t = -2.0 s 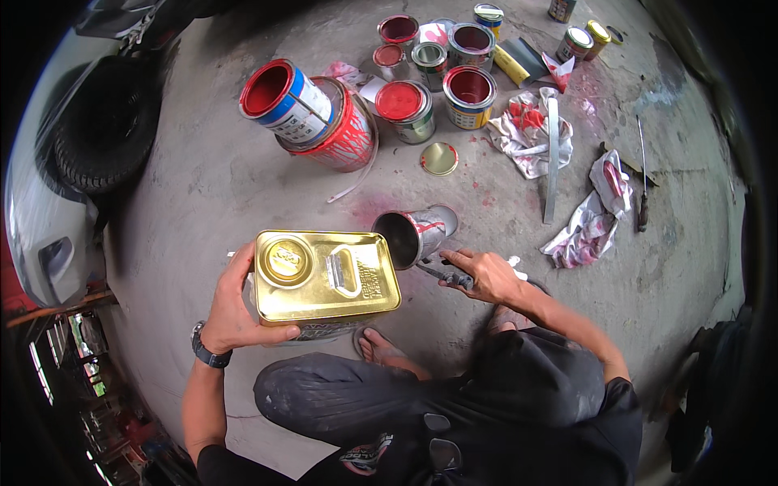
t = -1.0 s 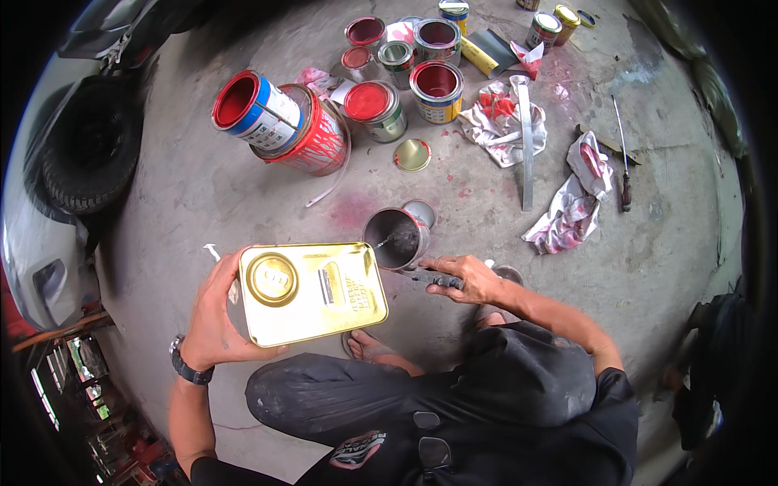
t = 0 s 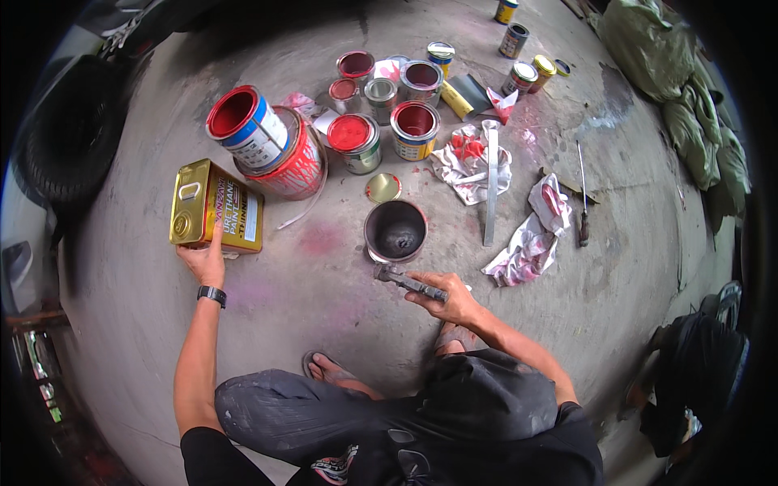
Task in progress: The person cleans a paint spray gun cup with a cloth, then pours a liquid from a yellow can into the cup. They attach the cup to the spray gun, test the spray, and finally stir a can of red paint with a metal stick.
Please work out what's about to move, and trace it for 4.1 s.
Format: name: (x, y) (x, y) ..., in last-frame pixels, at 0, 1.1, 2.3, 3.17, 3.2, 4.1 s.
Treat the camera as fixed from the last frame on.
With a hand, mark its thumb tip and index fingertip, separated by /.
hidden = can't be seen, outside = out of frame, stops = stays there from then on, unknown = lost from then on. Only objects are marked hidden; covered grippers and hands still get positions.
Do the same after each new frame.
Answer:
yellow rectangular thinner can: (218, 209) (197, 227) stops
metal paint spray gun with cup: (401, 258) (227, 272) (242, 277) (283, 286) (283, 287) (190, 216)
left hand: (220, 220)/(189, 224) (332, 297)/(333, 294) (344, 295)/(348, 296) (375, 300)/(371, 297) (374, 299)/(371, 296) (356, 303)/(359, 297)
right hand: (410, 297)/(409, 273) (242, 296)/(278, 298) (266, 310)/(279, 294) (312, 330)/(298, 299) (310, 330)/(296, 298) (196, 237)/(226, 246)

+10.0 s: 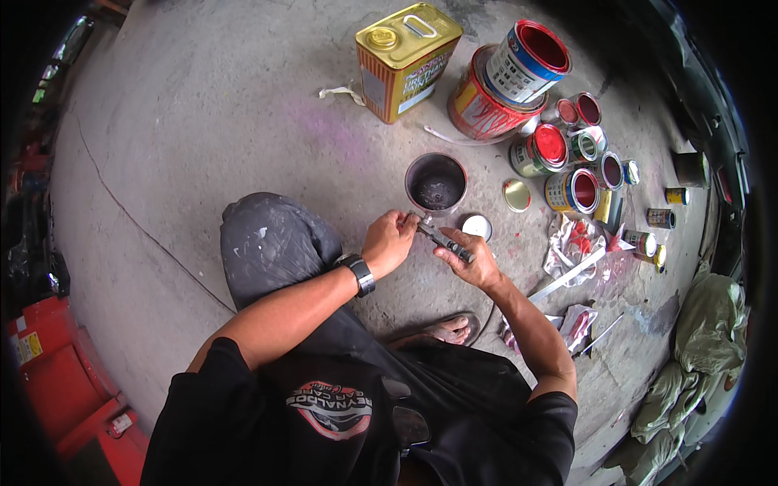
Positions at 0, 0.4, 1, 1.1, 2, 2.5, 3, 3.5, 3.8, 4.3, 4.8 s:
metal paint spray gun with cup: (435, 215) (435, 215) (441, 223) (438, 225) (438, 216) (436, 220) (457, 190) (510, 132) (508, 134) (503, 130) (484, 112)
left hand: (414, 218)/(405, 223) (416, 218)/(407, 225) (423, 266)/(415, 258) (428, 280)/(418, 273) (434, 284)/(421, 275) (435, 285)/(422, 274) (436, 287)/(422, 273) (432, 286)/(418, 273) (431, 286)/(418, 273) (448, 253)/(446, 247) (471, 248)/(471, 231)
right hand: (435, 255)/(442, 233) (435, 257)/(442, 234) (435, 260)/(443, 230) (433, 262)/(440, 234) (431, 255)/(439, 227) (431, 257)/(440, 228) (445, 240)/(449, 228) (506, 168)/(496, 183) (506, 170)/(493, 174) (501, 165)/(482, 171) (486, 146)/(452, 151)

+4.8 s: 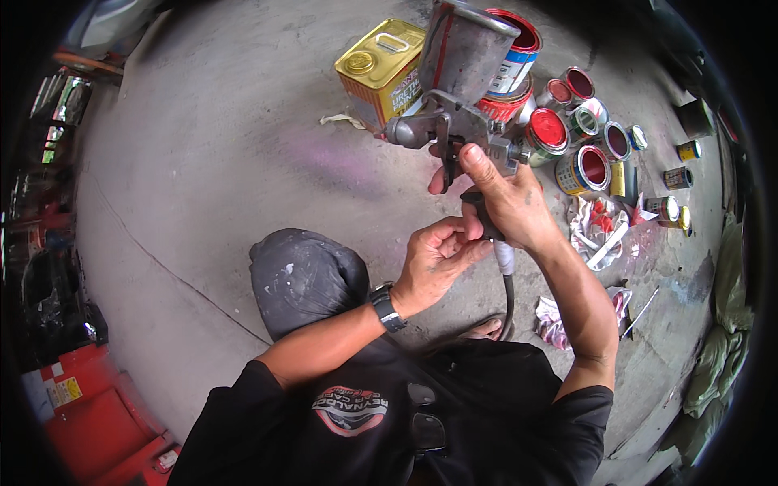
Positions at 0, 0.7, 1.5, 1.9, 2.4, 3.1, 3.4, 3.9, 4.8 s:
metal paint spray gun with cup: (459, 112) (449, 129) (448, 132) (445, 133) (436, 139) (444, 114) (459, 43) (461, 61) (532, 44)
left hand: (482, 247)/(480, 231) (483, 247)/(485, 234) (486, 247)/(482, 244) (484, 245)/(479, 243) (449, 180)/(470, 145) (479, 212)/(472, 192) (482, 302)/(491, 276) (477, 302)/(491, 274) (486, 297)/(500, 267)
right hand: (466, 144)/(440, 157) (454, 144)/(439, 187) (447, 162)/(441, 186) (446, 176)/(449, 187) (433, 202)/(432, 175) (441, 171)/(441, 174) (485, 67)/(449, 106) (478, 91)/(452, 114) (555, 79)/(514, 93)

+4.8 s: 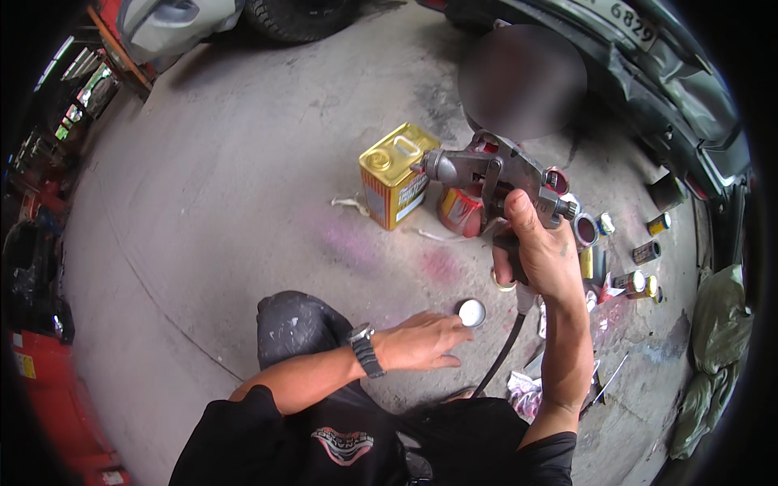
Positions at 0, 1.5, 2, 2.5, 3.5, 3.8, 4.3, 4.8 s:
metal paint spray gun with cup: (501, 158) (703, 207) (700, 199) (683, 185) (663, 172) (662, 171) (661, 169) (668, 169)
left hand: (456, 363)/(471, 338) (469, 388)/(496, 360) (468, 387)/(494, 359) (473, 387)/(497, 359) stops
right hand: (511, 185)/(486, 194) (705, 213)/(677, 236) (702, 201)/(674, 224) (684, 195)/(658, 231) (664, 182)/(641, 217) (662, 184)/(640, 214) (662, 181)/(642, 215) (669, 180)/(648, 201)

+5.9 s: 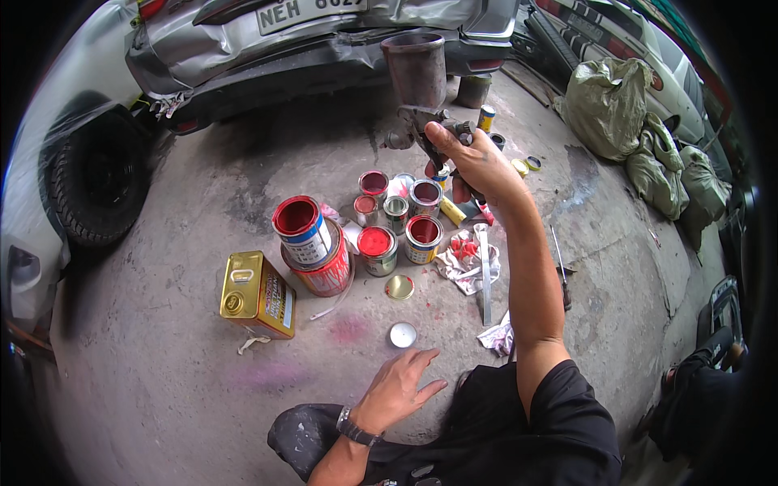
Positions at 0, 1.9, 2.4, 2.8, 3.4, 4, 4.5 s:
metal paint spray gun with cup: (421, 113) (423, 108) (421, 110) (420, 116) (420, 118) (427, 119) (445, 119)
left hand: (443, 383)/(437, 352) (442, 383)/(436, 351) (441, 382)/(436, 351) (438, 382)/(433, 350) (386, 347)/(379, 348) outside/(653, 430) outside/(691, 425)
right hand: (428, 123)/(444, 169) (428, 120)/(441, 161) (426, 122)/(441, 166) (426, 126)/(440, 167) (423, 132)/(435, 165) (415, 123)/(417, 161) (428, 124)/(430, 159)

